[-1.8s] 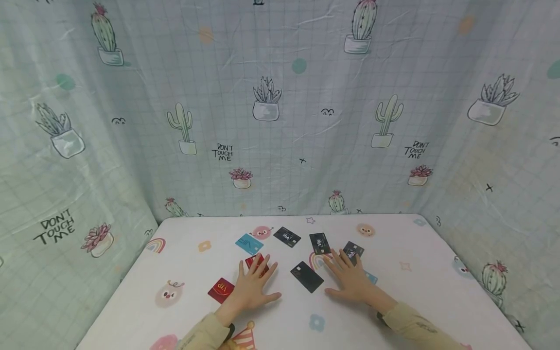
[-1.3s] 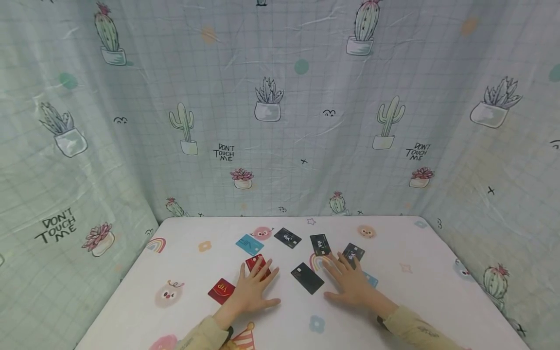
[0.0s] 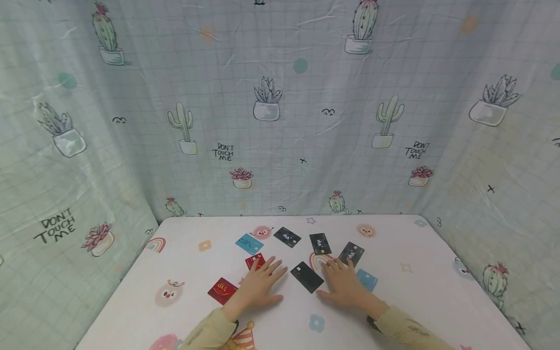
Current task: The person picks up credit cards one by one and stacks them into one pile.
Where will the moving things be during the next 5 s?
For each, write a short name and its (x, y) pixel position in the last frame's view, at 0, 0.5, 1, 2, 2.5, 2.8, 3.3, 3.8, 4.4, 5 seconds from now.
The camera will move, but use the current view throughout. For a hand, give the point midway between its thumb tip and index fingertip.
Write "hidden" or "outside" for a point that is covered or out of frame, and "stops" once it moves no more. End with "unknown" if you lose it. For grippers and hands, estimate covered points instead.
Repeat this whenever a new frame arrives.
left hand: (283, 284) (288, 280) (294, 277) (302, 274) (303, 274) (302, 274) (302, 275) (301, 276) (295, 278) (290, 285)
right hand: (317, 278) (316, 278) (312, 280) (311, 280) (310, 279) (308, 279) (309, 280) (310, 279) (309, 278) (306, 282)

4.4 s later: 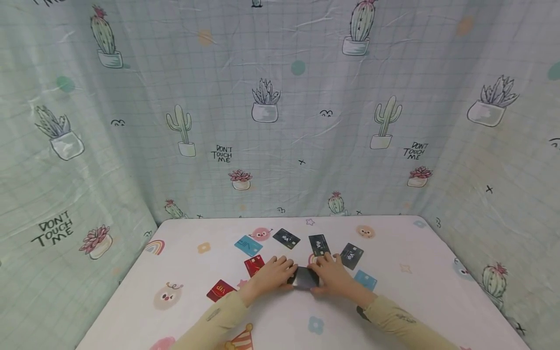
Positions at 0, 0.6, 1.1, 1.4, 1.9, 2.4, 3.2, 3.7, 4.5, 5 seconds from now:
plain black credit card: (304, 278) (300, 282) stops
left hand: (294, 279) (288, 287) (287, 289) (288, 290) (287, 290) (287, 290) (287, 291) (286, 290) (274, 301) (261, 310)
right hand: (308, 280) (305, 284) (303, 285) (304, 287) (304, 287) (304, 287) (304, 287) (304, 287) (300, 289) (290, 292)

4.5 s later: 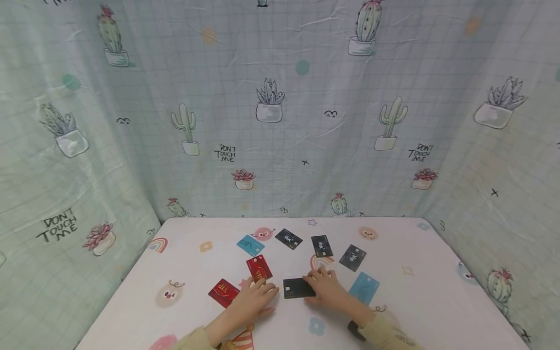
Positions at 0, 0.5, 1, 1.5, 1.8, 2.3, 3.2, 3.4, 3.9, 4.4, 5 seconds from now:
left hand: (275, 302) (262, 311) (244, 306) (229, 298) (221, 295) (215, 291) (220, 292) stops
right hand: (302, 290) (292, 293) (273, 299) (255, 300) (246, 297) (235, 293) (231, 300) stops

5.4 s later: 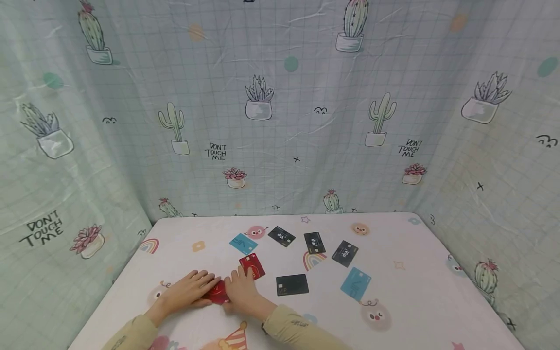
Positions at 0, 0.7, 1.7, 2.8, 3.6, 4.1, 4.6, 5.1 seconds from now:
red VIP credit card: (218, 293) (230, 288) (249, 291) (277, 288) (294, 284) stops
left hand: (213, 293) (226, 289) (245, 291) (267, 291) (283, 287) stops
right hand: (224, 295) (234, 291) (253, 292) (279, 288) (299, 285) stops

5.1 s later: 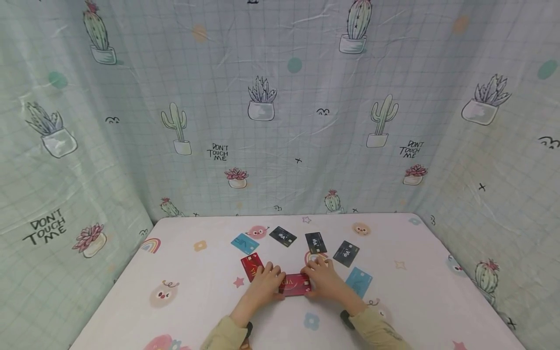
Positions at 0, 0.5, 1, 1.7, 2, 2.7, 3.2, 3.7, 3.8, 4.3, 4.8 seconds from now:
left hand: (284, 289) (283, 289) (283, 289) (282, 289) (283, 289) (282, 288) (280, 288) (271, 285) (269, 285) (257, 279) (248, 269)
right hand: (301, 285) (300, 285) (301, 285) (300, 285) (300, 285) (300, 284) (300, 283) (292, 277) (290, 277) (279, 275) (271, 273)

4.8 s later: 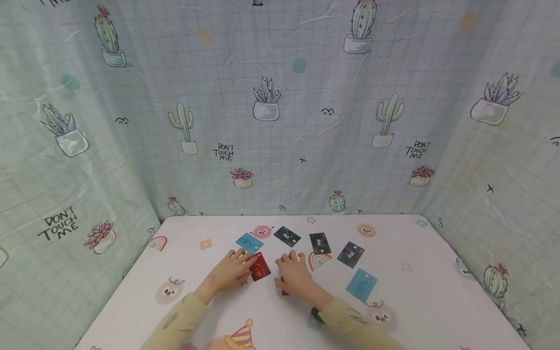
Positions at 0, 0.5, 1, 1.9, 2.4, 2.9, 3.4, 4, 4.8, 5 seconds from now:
right hand: (274, 272) (267, 266) (263, 268) (259, 271) stops

